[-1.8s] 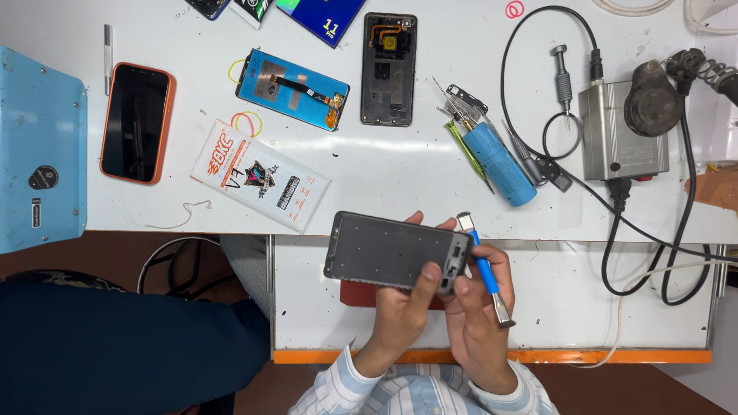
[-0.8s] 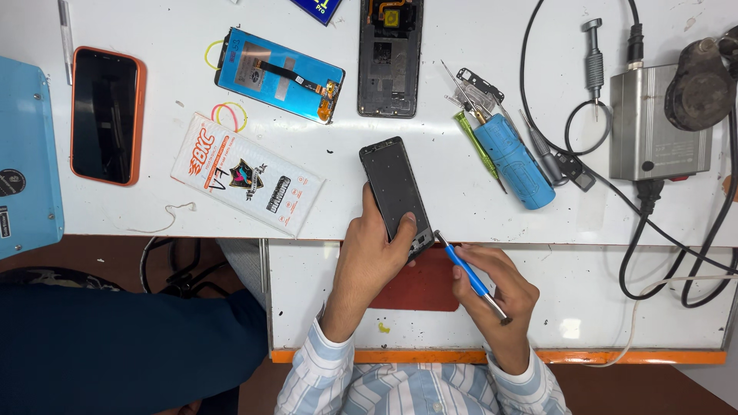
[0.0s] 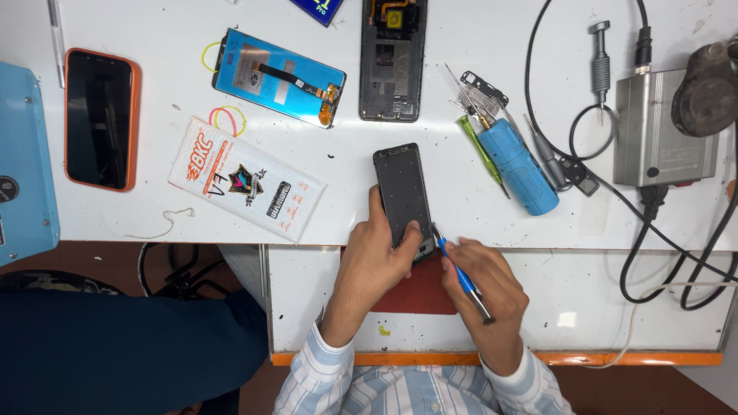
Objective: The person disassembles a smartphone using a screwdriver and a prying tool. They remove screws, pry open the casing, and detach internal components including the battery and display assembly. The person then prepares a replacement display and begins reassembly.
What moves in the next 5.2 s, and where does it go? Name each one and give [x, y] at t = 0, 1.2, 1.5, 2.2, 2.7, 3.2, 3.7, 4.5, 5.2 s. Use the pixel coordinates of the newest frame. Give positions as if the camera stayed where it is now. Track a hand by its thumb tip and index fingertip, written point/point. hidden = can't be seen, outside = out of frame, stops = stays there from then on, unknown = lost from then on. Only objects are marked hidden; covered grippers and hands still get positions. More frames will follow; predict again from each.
dark gray phone chassis: [405, 201] [403, 197] [405, 233] [411, 281] [398, 252] stops
blue double-ended pry tool: [462, 276] [445, 187] [450, 187] [441, 182] stops
green precision screwdriver: [483, 154] [483, 154] [483, 154] [479, 179] [458, 261] [450, 262] [448, 269] [436, 265] [434, 248]
left hand: [414, 226]/[381, 186] [415, 226]/[380, 187] [416, 258]/[405, 214] [414, 292]/[403, 261] [404, 261]/[378, 238] [403, 260]/[382, 239] [403, 259]/[384, 240] [405, 264]/[383, 241] [410, 266]/[389, 245]
right hand: [446, 264]/[449, 248] [428, 182]/[431, 163] [450, 194]/[445, 164] [482, 200]/[491, 192] [443, 248]/[450, 236] [434, 250]/[439, 234] [430, 256]/[434, 242] [423, 252]/[428, 232] [422, 237]/[424, 219]

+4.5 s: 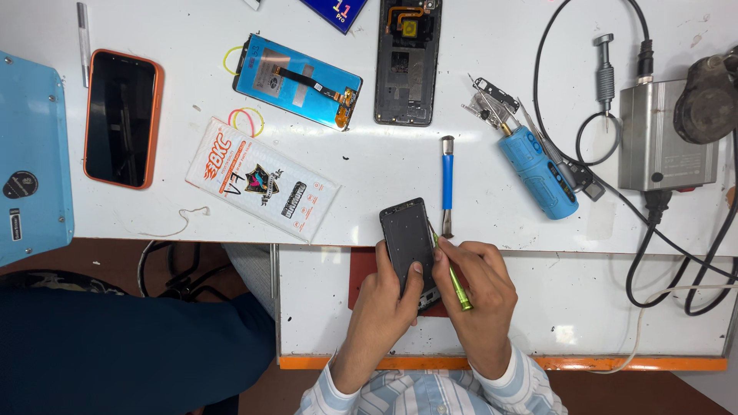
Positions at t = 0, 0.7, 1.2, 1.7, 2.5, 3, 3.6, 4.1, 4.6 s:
dark gray phone chassis: [409, 252] [412, 256] [404, 245] [403, 238] [401, 236] [401, 235] [398, 244] stops
green precision screwdriver: [450, 266] [448, 249] [481, 307] [491, 320] [497, 320] [475, 332] [475, 326] [469, 328] [468, 327]
left hand: [417, 266]/[394, 244] [423, 268]/[400, 248] [412, 254]/[398, 237] [411, 246]/[397, 229] [410, 245]/[395, 229] [408, 244]/[389, 227] [414, 256]/[390, 238] [419, 261]/[400, 254] [415, 258]/[396, 247]
right hand: [436, 253]/[442, 234] [436, 239]/[438, 221] [465, 287]/[464, 270] [483, 298]/[467, 282] [491, 310]/[476, 283] [455, 309]/[453, 288] stops

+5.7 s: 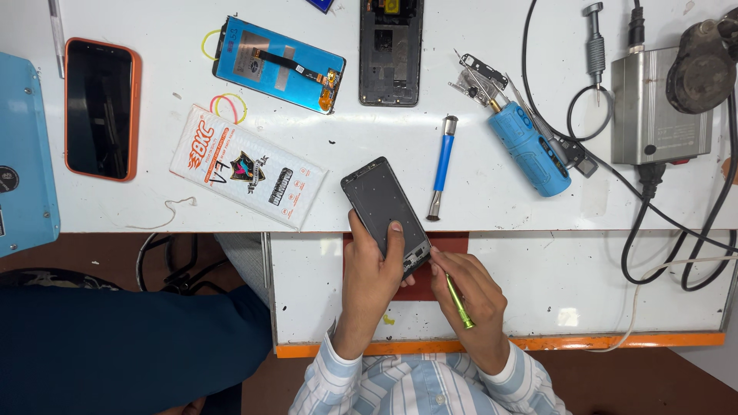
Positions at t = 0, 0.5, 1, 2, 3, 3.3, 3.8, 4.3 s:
dark gray phone chassis: [386, 217] [387, 217] [389, 214] [388, 211] [395, 220] [401, 248] [434, 294] [397, 280]
blue double-ended pry tool: [443, 167] [443, 167] [443, 167] [443, 167] [443, 167] [443, 167] [443, 167] [464, 202]
green precision screwdriver: [452, 290] [449, 280] [448, 277] [432, 237] [434, 216] [437, 143] [431, 149] [431, 149]
left hand: [398, 222]/[382, 213] [399, 223]/[379, 208] [402, 222]/[384, 212] [401, 222]/[386, 214] [404, 227]/[390, 217] [406, 259]/[399, 223] [431, 309]/[422, 273] [396, 286]/[402, 248]
right hand: [436, 270]/[435, 248] [431, 259]/[430, 238] [429, 255]/[427, 233] [409, 218]/[410, 199] [407, 189]/[405, 171] [453, 145]/[436, 108] [495, 203]/[469, 218] [479, 190]/[460, 170]

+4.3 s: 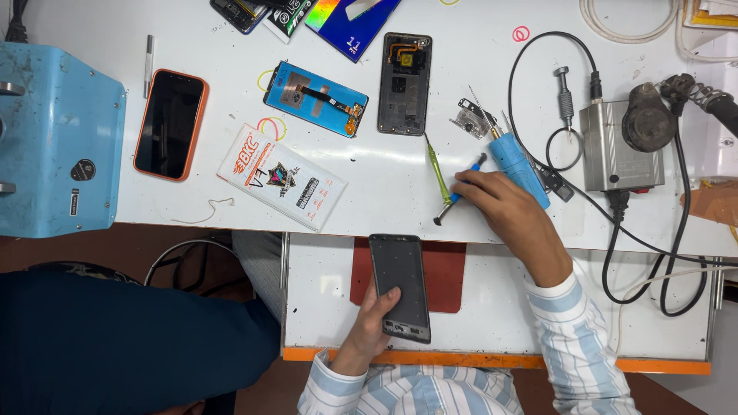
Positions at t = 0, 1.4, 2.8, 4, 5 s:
dark gray phone chassis: [400, 288] [405, 276] [403, 286] [446, 303] [443, 286]
blue double-ended pry tool: [460, 189] [473, 328] [433, 274] hidden hidden
left hand: [399, 290]/[405, 261] [408, 277]/[391, 270] [410, 292]/[392, 284] [443, 312]/[429, 256] [393, 270]/[470, 255]
right hand: [472, 202]/[456, 184] [459, 328]/[457, 315] [418, 270]/[421, 258] [460, 306]/[448, 286] [491, 225]/[499, 213]

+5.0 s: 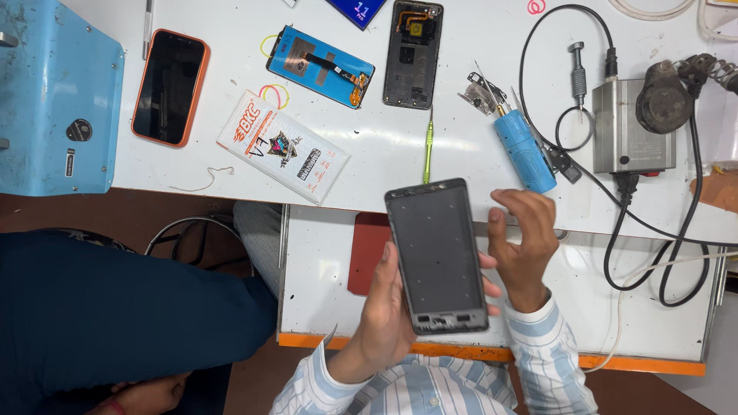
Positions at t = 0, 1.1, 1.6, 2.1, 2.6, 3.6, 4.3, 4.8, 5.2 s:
dark gray phone chassis: hidden [423, 212] [463, 224] [495, 205] stops
white BKC display box: [284, 148] [284, 148] [281, 152] [288, 180] [373, 319] [314, 153] [325, 160] stops
blue-backed display with flex cable: hidden hidden hidden hidden hidden [468, 261] [481, 270] [479, 272] [473, 265]
left hand: [387, 245]/[467, 233] [366, 211]/[378, 190] [320, 237]/[316, 138] [326, 226]/[326, 164] [383, 358]/[373, 292] [302, 163]/[226, 156] [461, 257]/[481, 237] [450, 219]/[459, 203] [418, 229]/[437, 189]
right hand: [491, 206]/[499, 194] [440, 247]/[429, 237] [459, 251]/[446, 244] [426, 287]/[412, 299] [425, 269]/[378, 258] [471, 289]/[476, 281] [477, 300]/[480, 304] [481, 305]/[496, 314] [484, 307]/[498, 311]

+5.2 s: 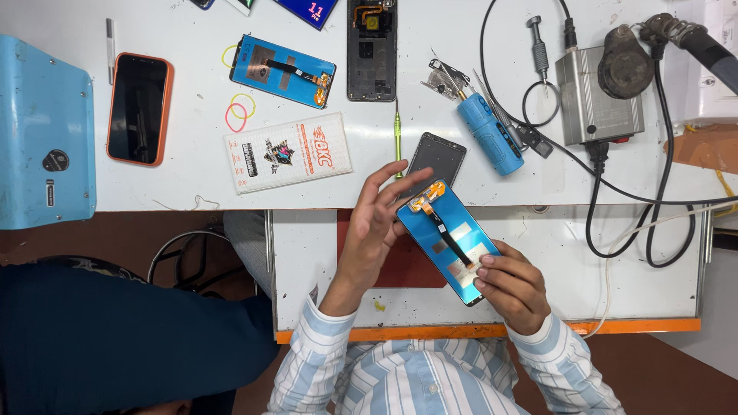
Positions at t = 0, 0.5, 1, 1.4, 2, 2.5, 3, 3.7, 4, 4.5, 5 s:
dark gray phone chassis: [436, 164] [436, 164] [436, 164] [436, 164] [436, 164] [443, 193] [438, 202] [413, 241] [396, 228] [367, 231] [370, 225]
blue-backed display with flex cable: [451, 242] [419, 212] [415, 203] [418, 201] [483, 266] [543, 262] [475, 240] [518, 295] [546, 289] [528, 277] [474, 299]
left hand: [383, 209]/[404, 169] [401, 205]/[427, 180] [379, 202]/[428, 171] [381, 207]/[421, 166] [448, 257]/[469, 254] [439, 210]/[398, 172] [421, 217]/[396, 187] [372, 211]/[442, 194] [357, 201]/[422, 171] [360, 230]/[407, 170] [350, 200]/[412, 168]
right hand: [466, 282]/[477, 283] [457, 286]/[493, 247] [457, 258]/[472, 223] [455, 254]/[474, 214] [459, 301]/[515, 254] [552, 282]/[551, 219] [498, 237]/[463, 203] [529, 319]/[494, 253] [536, 312]/[550, 237] [506, 298]/[534, 232] [452, 334]/[453, 270]

